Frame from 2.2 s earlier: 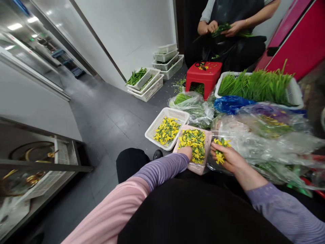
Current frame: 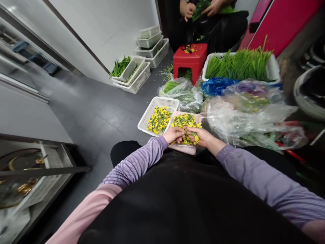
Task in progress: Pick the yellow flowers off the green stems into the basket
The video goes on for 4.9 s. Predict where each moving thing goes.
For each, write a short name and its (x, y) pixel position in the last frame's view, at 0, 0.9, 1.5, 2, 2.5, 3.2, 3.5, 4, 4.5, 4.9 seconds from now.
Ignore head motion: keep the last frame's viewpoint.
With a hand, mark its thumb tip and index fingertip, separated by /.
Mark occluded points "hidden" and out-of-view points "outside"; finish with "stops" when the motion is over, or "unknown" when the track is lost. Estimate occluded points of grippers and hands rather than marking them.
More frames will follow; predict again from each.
bunch of yellow flowers: (193, 134) (201, 128) (208, 125) (201, 131) (194, 136) (198, 134) (191, 132) (200, 128) (200, 128) (197, 131)
left hand: (186, 130)/(186, 132) (183, 132)/(183, 132) (187, 140)/(184, 140) (180, 136)/(180, 136) (186, 134)/(186, 136) (181, 130)/(180, 131) (186, 131)/(186, 131) (181, 127)/(184, 126) (188, 132)/(188, 128) (190, 132)/(188, 135)
right hand: (187, 128)/(185, 128) (194, 124)/(196, 124) (200, 119)/(203, 120) (193, 129)/(195, 129) (186, 131)/(188, 131) (192, 135)/(192, 133) (186, 135)/(186, 130) (192, 126)/(193, 127) (194, 127)/(194, 128) (191, 131)/(188, 127)

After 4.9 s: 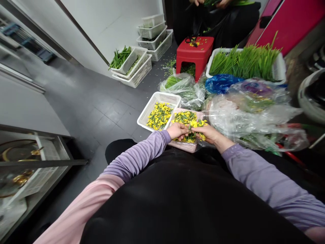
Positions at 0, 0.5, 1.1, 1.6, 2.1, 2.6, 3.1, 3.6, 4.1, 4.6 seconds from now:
bunch of yellow flowers: (199, 130) (197, 132) (199, 130) (209, 126) (206, 128) (193, 133) (193, 133) (191, 132) (191, 133) (206, 127)
left hand: (190, 131)/(188, 134) (191, 132)/(191, 135) (189, 131)/(188, 136) (192, 138)/(187, 139) (191, 138)/(189, 137) (186, 134)/(185, 133) (186, 131)/(186, 132) (183, 123)/(186, 126) (184, 129)/(185, 131) (187, 135)/(184, 134)
right hand: (192, 130)/(189, 126) (190, 130)/(191, 132) (192, 126)/(193, 128) (203, 121)/(202, 121) (200, 121)/(200, 122) (187, 130)/(189, 131) (188, 127)/(189, 128) (184, 132)/(184, 129) (188, 134)/(188, 129) (198, 123)/(199, 124)

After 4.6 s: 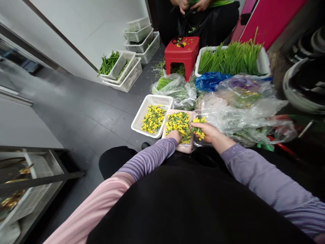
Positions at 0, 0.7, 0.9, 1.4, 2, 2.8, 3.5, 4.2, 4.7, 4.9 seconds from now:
bunch of yellow flowers: (199, 128) (185, 133) (187, 133) (195, 128) (196, 131) (198, 129) (193, 129) (202, 125) (202, 121) (211, 117)
left hand: (182, 137)/(180, 136) (181, 133)/(179, 134) (182, 133)/(181, 134) (179, 141)/(181, 141) (182, 134)/(182, 133) (184, 140)/(183, 141) (188, 130)/(185, 132) (179, 137)/(178, 138) (187, 128)/(185, 128) (188, 131)/(184, 134)
right hand: (191, 125)/(192, 125) (183, 135)/(183, 131) (184, 136)/(183, 133) (186, 129)/(186, 128) (187, 132)/(187, 128) (191, 127)/(190, 125) (185, 128)/(186, 126) (193, 124)/(194, 123) (195, 118)/(196, 117) (203, 114)/(206, 111)

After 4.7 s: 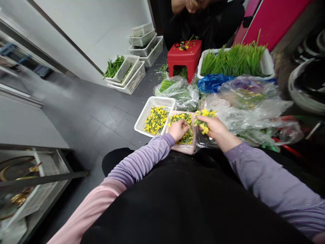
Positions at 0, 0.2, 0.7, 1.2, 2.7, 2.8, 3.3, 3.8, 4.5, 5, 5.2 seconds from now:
bunch of yellow flowers: (204, 121) (213, 118) (203, 127) (195, 130) (195, 133) (195, 129) (151, 123) hidden hidden hidden hidden
left hand: (189, 129)/(187, 129) (190, 132)/(186, 135) (185, 132)/(180, 136) (185, 131)/(186, 134) (183, 139)/(184, 143) (181, 140)/(181, 144) (179, 143)/(180, 143) (179, 136)/(181, 138) (181, 133)/(180, 136) (183, 135)/(183, 133) (184, 135)/(183, 135)
right hand: (197, 118)/(198, 117) (205, 114)/(208, 111) (194, 126)/(195, 123) (187, 128)/(188, 127) (190, 131)/(189, 130) (190, 126)/(189, 125) (148, 119)/(152, 119) (213, 117)/(212, 116) (190, 132)/(189, 130) (185, 135)/(184, 133) (183, 131)/(183, 130)

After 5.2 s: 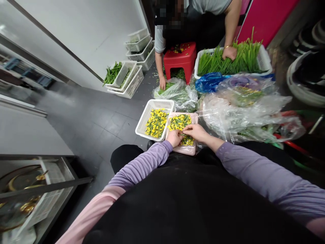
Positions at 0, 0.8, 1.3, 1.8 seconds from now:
small bunch of yellow flowers: (183, 131) (186, 133) (202, 123) (188, 130)
left hand: (184, 137)/(184, 136) (182, 136)/(183, 137) (184, 133)/(182, 128) (187, 129)/(186, 128)
right hand: (183, 132)/(183, 132) (184, 131)/(186, 129) (199, 119)/(198, 118) (188, 133)/(189, 131)

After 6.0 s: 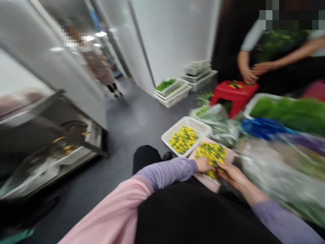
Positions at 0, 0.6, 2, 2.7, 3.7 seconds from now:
small bunch of yellow flowers: (219, 167) (219, 162) (222, 164) (228, 159) (226, 161)
left hand: (217, 172)/(215, 171) (214, 164)/(213, 166) (219, 160)/(221, 159) (217, 158)/(222, 158) (210, 165)/(210, 165)
right hand: (217, 167)/(218, 165) (215, 161)/(217, 162) (219, 167)/(222, 168) (223, 159)/(224, 158) (221, 163)/(219, 161)

